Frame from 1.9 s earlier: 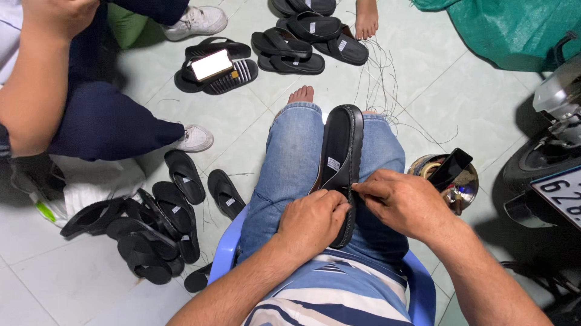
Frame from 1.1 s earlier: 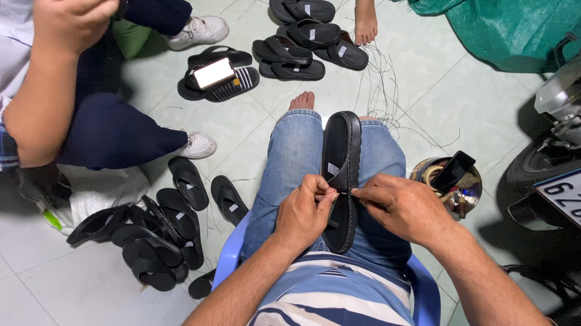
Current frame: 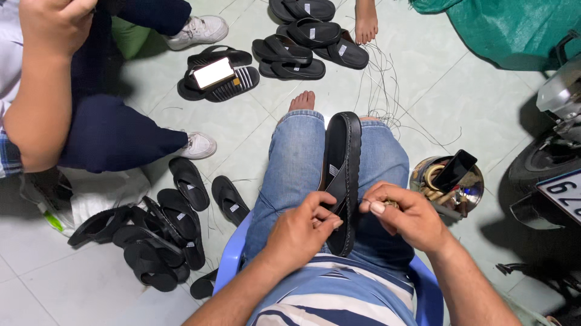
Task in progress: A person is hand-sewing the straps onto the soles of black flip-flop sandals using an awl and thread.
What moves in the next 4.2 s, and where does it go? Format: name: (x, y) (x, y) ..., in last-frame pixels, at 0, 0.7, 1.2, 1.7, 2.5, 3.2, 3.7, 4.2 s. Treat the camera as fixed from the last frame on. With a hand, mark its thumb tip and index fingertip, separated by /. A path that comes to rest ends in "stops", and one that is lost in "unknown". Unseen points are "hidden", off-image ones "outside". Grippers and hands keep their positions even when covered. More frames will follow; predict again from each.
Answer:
black sewing thread: (360, 204) (385, 189) (362, 199) (361, 199) hidden hidden hidden hidden
left hand: (336, 228)/(333, 206) (331, 206)/(337, 211) (339, 246)/(349, 255) (327, 212)/(333, 194) (337, 211)/(333, 196) (356, 221)/(357, 202) (344, 219)/(348, 200) (342, 271)/(342, 263)
right hand: (370, 214)/(363, 214) (580, 151)/(567, 147) (368, 200)/(365, 198) (367, 207)/(363, 199) (374, 205)/(357, 196) (381, 204)/(369, 198) (364, 202)/(361, 195) (381, 209)/(376, 197)

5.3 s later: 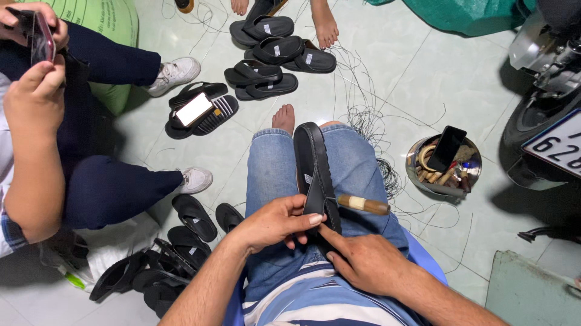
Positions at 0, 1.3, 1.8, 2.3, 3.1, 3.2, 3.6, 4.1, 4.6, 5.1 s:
black sewing thread: hidden hidden hidden hidden hidden hidden hidden (334, 195) (331, 196) (334, 209)
left hand: (319, 221)/(322, 223) (152, 195)/(157, 172) (265, 225)/(277, 216) (238, 204)/(247, 190) (301, 198)/(302, 186) (301, 202)/(297, 184) (302, 208)/(304, 192) (322, 223)/(305, 188) (307, 199)/(307, 195) (313, 212)/(312, 197)
right hand: (331, 260)/(317, 225) (367, 281)/(357, 267) (345, 215)/(337, 203) (346, 219)/(334, 204) (334, 211)/(330, 203) (334, 211)/(329, 203) (359, 218)/(339, 200) (347, 214)/(344, 195) (332, 210)/(334, 202) (339, 219)/(341, 215)

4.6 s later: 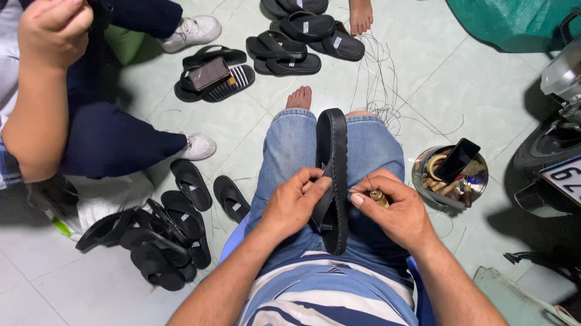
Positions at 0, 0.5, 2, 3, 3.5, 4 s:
black sewing thread: (352, 189) (354, 203) (376, 188) (349, 190) (353, 184) hidden
left hand: (327, 188)/(325, 184) (332, 202)/(331, 187) (307, 202)/(317, 200) (309, 193)/(320, 181) (312, 186)/(326, 173) (322, 204)/(321, 172)
right hand: (351, 203)/(354, 196) (359, 214)/(360, 211) unknown

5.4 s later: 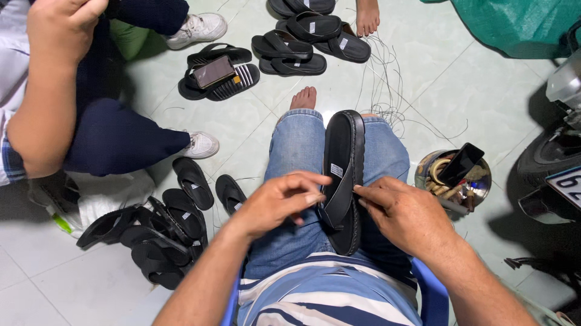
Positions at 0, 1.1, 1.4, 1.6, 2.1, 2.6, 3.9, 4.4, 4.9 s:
wooden-handled awl: hidden hidden (391, 201) (443, 193) outside (387, 189) hidden hidden hidden
black sewing thread: hidden (369, 186) (360, 193) (360, 193) (361, 189) (362, 186) hidden hidden hidden
left hand: (315, 204)/(321, 200) (365, 212)/(366, 191) (350, 199)/(352, 194) (349, 213)/(350, 208) (338, 214)/(341, 209) (308, 187)/(313, 192) (330, 207)/(329, 180) (330, 202)/(330, 194) (330, 203)/(330, 196)
right hand: (362, 207)/(357, 196) (406, 212)/(379, 184) (365, 204)/(362, 202) (368, 196)/(372, 197) (514, 172)/(505, 170) (367, 192)/(364, 184) (384, 210)/(362, 198) (374, 198)/(358, 193) (373, 198)/(355, 192)

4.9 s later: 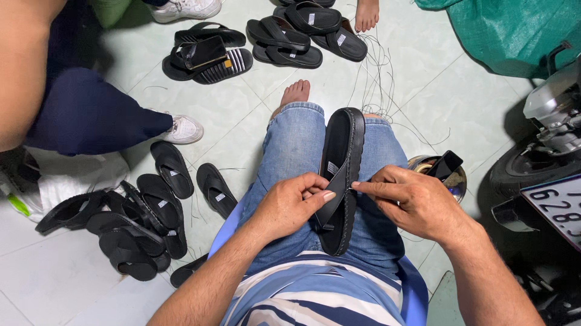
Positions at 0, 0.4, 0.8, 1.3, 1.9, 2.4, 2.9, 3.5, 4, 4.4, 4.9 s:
wooden-handled awl: hidden hidden hidden (363, 196) hidden hidden hidden hidden (372, 216) (413, 215) (398, 207)
black sewing thread: hidden hidden hidden hidden hidden hidden hidden (372, 188) (359, 214) (362, 219) (360, 207)
left hand: (329, 202)/(329, 194) (360, 213)/(360, 204) (356, 217)/(360, 199) (349, 223)/(355, 208) (313, 203)/(320, 202) (331, 212)/(339, 194) (329, 208)/(341, 179) (340, 207)/(356, 187) (347, 219)/(349, 213) (336, 224)/(341, 221) (316, 209)/(324, 192)
right hand: (374, 199)/(356, 193) (377, 207)/(363, 191) (377, 202)/(361, 192) (369, 208)/(362, 200) (363, 214)/(356, 204) (362, 215)/(356, 205) (359, 216)/(355, 203) (412, 221)/(384, 196) (367, 218)/(365, 220) (394, 220)/(391, 217) (408, 209)/(406, 190)

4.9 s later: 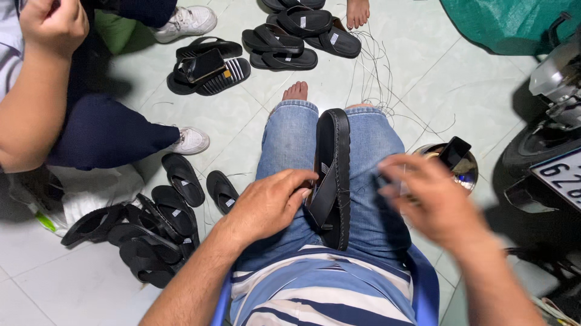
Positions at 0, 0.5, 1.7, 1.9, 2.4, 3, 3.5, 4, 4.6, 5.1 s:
wooden-handled awl: (389, 190) (376, 185) hidden hidden hidden hidden hidden hidden (359, 190) hidden
black sewing thread: (351, 193) (348, 181) hidden hidden hidden hidden hidden (364, 176) hidden hidden
left hand: (308, 198)/(316, 182) (289, 178)/(305, 167) (322, 200)/(321, 197) (327, 196)/(326, 194) (331, 201)/(333, 197) (317, 188)/(325, 186) (313, 195)/(348, 176) (348, 190)/(350, 187) (336, 209)/(335, 206) (315, 203)/(324, 191)
right hand: (401, 192)/(396, 173) (353, 187)/(349, 183) (366, 196)/(339, 186) (366, 201)/(341, 184) (347, 198)/(353, 201) (351, 197)/(343, 188) (376, 204)/(354, 180) (391, 197)/(372, 163) (357, 202)/(364, 200) (537, 169)/(540, 144)

